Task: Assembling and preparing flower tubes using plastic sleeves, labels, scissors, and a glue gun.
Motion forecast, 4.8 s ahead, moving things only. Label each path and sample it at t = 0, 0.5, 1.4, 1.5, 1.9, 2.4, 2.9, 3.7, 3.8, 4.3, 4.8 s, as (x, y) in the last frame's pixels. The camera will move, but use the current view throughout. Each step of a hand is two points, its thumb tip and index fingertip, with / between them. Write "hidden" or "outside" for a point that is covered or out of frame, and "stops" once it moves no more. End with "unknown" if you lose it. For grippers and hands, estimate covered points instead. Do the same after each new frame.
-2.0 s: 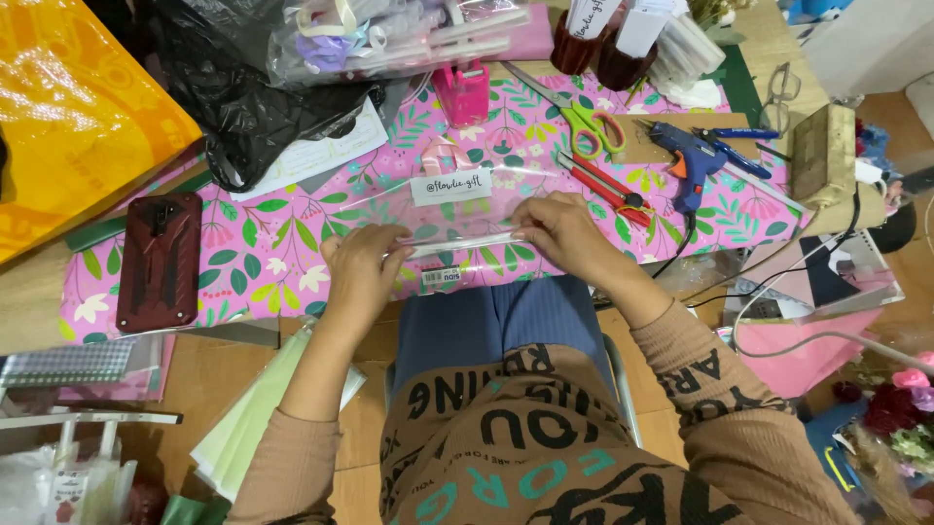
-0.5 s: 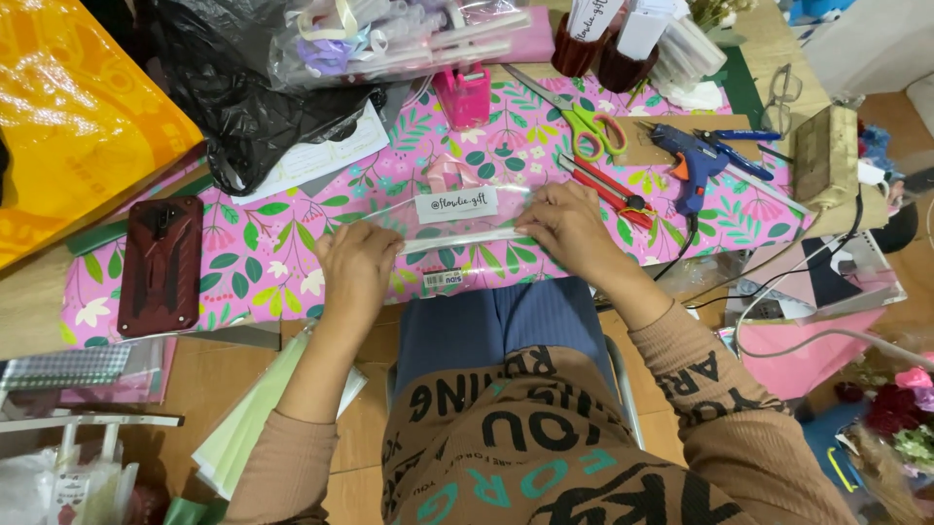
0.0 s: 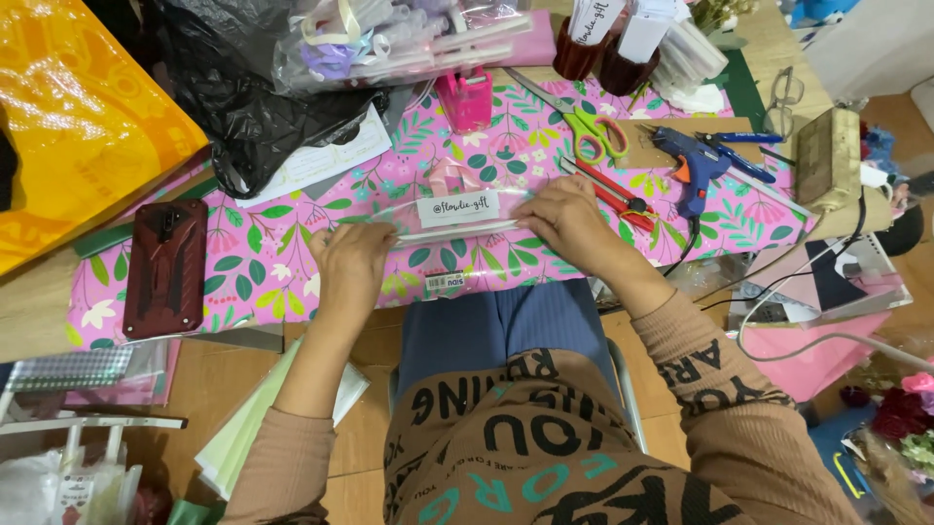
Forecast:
clear plastic sleeve tube with white label and pink ribbon: (457, 219) (456, 214) (452, 208) (452, 208) (453, 211) (472, 307) (508, 293) (460, 279) (453, 272) (444, 192) (455, 174)
left hand: (390, 237)/(393, 233) (385, 235)/(387, 233) (384, 217)/(380, 215) (386, 219)/(381, 217) (387, 223)/(383, 222) (440, 217)/(471, 226) (530, 256)/(534, 258) (470, 240)/(477, 264) (460, 235)/(470, 259) (449, 117)/(456, 113) (458, 97)/(455, 79)
right hand: (517, 224)/(519, 218) (515, 218)/(519, 208) (509, 201)/(514, 198) (512, 204)/(517, 201) (515, 203)/(509, 195) (538, 241)/(526, 241) (548, 246)/(541, 213) (473, 128)/(500, 82) (469, 110)/(494, 73) (473, 68)/(479, 77) (466, 56)/(471, 65)

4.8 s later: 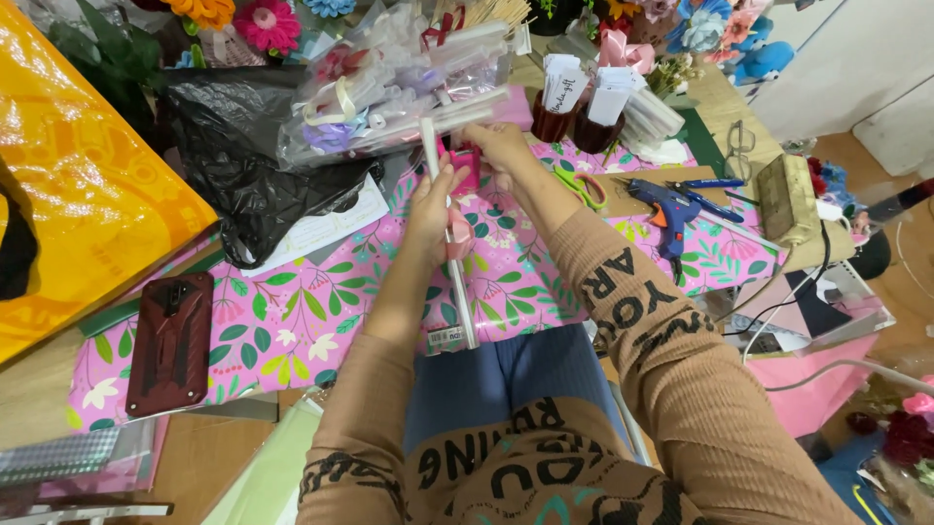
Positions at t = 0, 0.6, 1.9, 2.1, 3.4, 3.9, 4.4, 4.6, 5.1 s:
clear plastic sleeve tube with white label and pink ribbon: (450, 236) (454, 233) (475, 344) (482, 361) (483, 350) (445, 297) (446, 238) stops
left hand: (449, 169)/(445, 153) (452, 167)/(448, 151) (471, 289)/(480, 309) (476, 291)/(480, 317) (484, 298)/(491, 316) (438, 229)/(455, 255) (434, 173)/(439, 181) stops
right hand: (454, 133)/(458, 140) (472, 154)/(472, 160) (505, 300)/(504, 244) (527, 291)/(488, 266) (490, 314)/(476, 267) (493, 187)/(489, 171) (454, 141)/(462, 154) (449, 134)/(457, 144) (466, 155)/(471, 162)

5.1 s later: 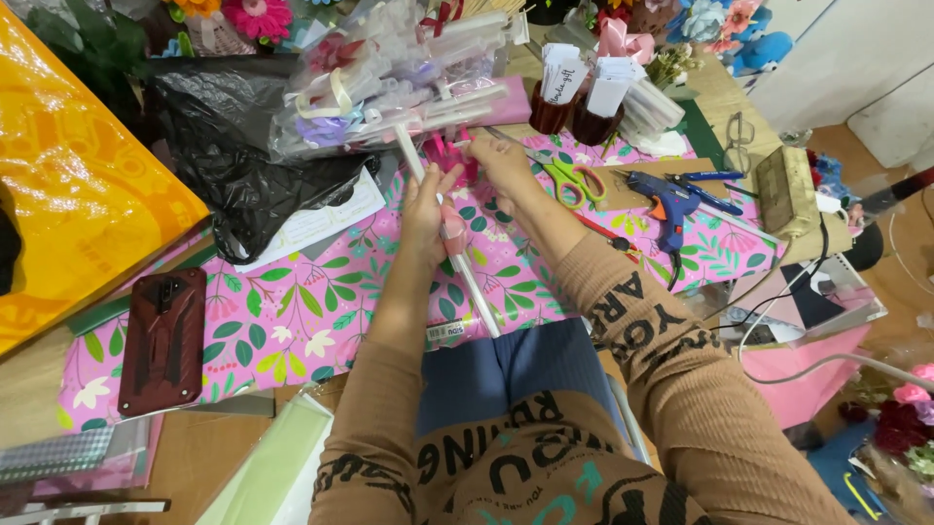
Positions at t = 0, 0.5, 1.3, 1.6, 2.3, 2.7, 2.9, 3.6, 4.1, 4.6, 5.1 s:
clear plastic sleeve tube with white label and pink ribbon: (450, 233) (447, 234) (425, 280) (425, 253) (406, 278) (412, 272) (416, 277) (409, 283) (441, 303) (576, 350) (760, 72)
left hand: (432, 166)/(439, 174) (432, 169)/(437, 178) (356, 239)/(376, 246) (394, 292)/(392, 255) (481, 292)/(481, 291) (472, 291)/(478, 293) (472, 293)/(477, 297) (490, 306)/(492, 306) (535, 340)/(541, 314) (401, 303)/(459, 260) (403, 240)/(389, 221)
right hand: (466, 149)/(470, 157) (471, 157)/(472, 163) (519, 319)/(539, 266) (541, 301)/(571, 251) (558, 291)/(545, 268) (575, 296)/(512, 297) (566, 298)/(503, 304) (522, 341)/(517, 311) (550, 334)/(545, 315) (681, 352)/(666, 331) (775, 144)/(775, 119)

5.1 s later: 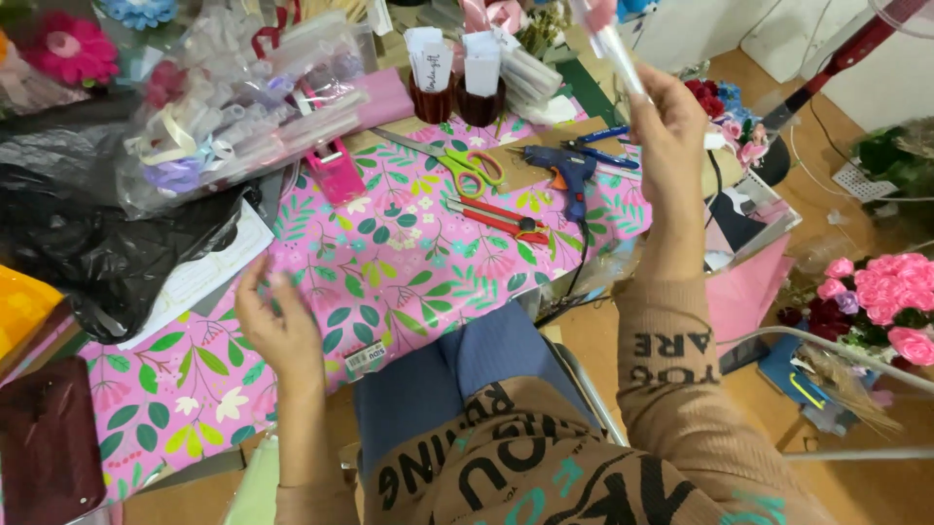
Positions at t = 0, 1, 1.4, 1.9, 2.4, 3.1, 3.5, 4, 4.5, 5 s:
clear plastic sleeve tube with white label and pink ribbon: (601, 26) (520, 47) stops
rolled clear plastic tube with pink ribbon: hidden (294, 121) (302, 117) (380, 143) (305, 266) (285, 260) (258, 267) (256, 274) (264, 265) (265, 267)
green-handled scissors: (455, 163) (455, 163) (455, 163) (455, 163) (450, 165) (478, 219) (490, 358) (485, 359) stops
left hand: (278, 276)/(260, 258) (301, 276)/(303, 269) (304, 276)/(308, 270) (409, 286)/(396, 260) (415, 300)/(394, 274) (385, 305)/(350, 279) (379, 317)/(335, 278) (367, 319)/(331, 283) (370, 319)/(337, 283) (376, 321)/(345, 282)
right hand: (633, 97)/(628, 71) (350, 105)/(327, 86) (400, 66)/(381, 46) (532, 210)/(529, 193) (475, 191)/(480, 178) (509, 252)/(509, 241) (528, 383)/(519, 372) (522, 387)/(512, 374) stops

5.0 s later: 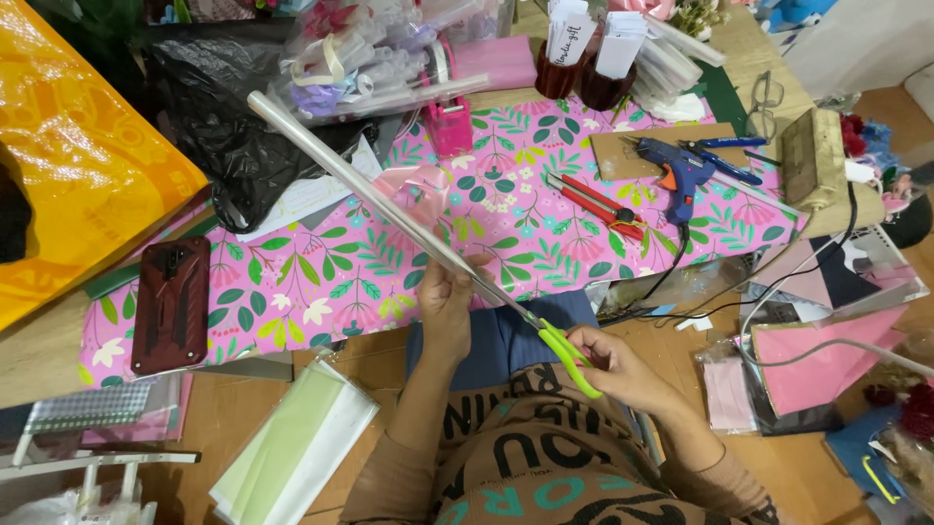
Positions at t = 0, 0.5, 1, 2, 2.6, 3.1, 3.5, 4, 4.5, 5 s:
rolled clear plastic tube with pink ribbon: (376, 197) (388, 208) (383, 202) (370, 205) (390, 223) (391, 225) (383, 239) (388, 239) (390, 238) (400, 232)
left hand: (462, 271)/(440, 229) (469, 282)/(459, 248) (469, 273)/(450, 241) (471, 279)/(451, 241) (487, 292)/(469, 250) (486, 293)/(465, 249) (485, 300)/(461, 246) (475, 300)/(469, 265) (476, 295)/(470, 265) (484, 292)/(483, 279)
right hand: (576, 371)/(570, 358) (567, 369)/(565, 355) (571, 368)/(569, 355) (566, 369)/(565, 357) (559, 366)/(566, 352) (560, 364)/(567, 350) (561, 368)/(573, 342) (562, 366)/(575, 342) (555, 356)/(565, 343) (553, 360)/(562, 349)

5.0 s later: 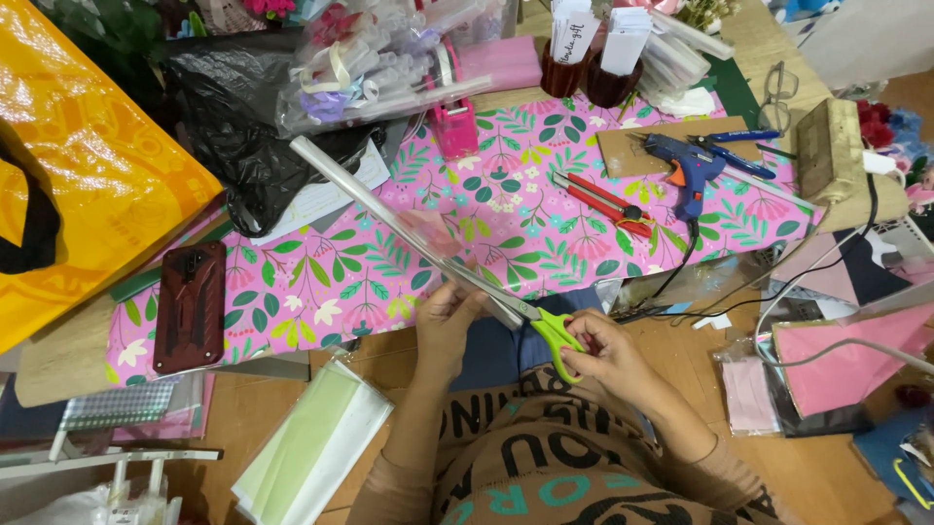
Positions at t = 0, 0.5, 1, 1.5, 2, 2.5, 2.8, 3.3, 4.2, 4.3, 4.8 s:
rolled clear plastic tube with pink ribbon: (404, 230) (410, 223) (408, 225) (410, 225) (423, 229) (439, 236) (457, 239) (467, 245) (452, 235) (453, 236) (360, 239)
green-handled scissors: (539, 318) (537, 325) (528, 322) (521, 318) (522, 315) (520, 305) (519, 296) (517, 288) (499, 267) (500, 266) (567, 251)
left hand: (487, 288)/(487, 276) (485, 286)/(479, 262) (482, 288)/(479, 273) (482, 289)/(478, 270) (490, 299)/(487, 292) (507, 303)/(497, 313) (526, 305)/(511, 321) (531, 314)/(520, 326) (526, 307)/(525, 299) (527, 306)/(525, 297) (456, 283)/(455, 279)
right hand: (560, 357)/(569, 346) (563, 369)/(566, 353) (555, 359)/(557, 349) (547, 354)/(547, 347) (543, 359)/(544, 346) (543, 348)/(544, 338) (539, 339)/(541, 327) (535, 326)/(539, 317) (519, 305)/(521, 294) (519, 306)/(521, 295) (583, 297)/(590, 283)

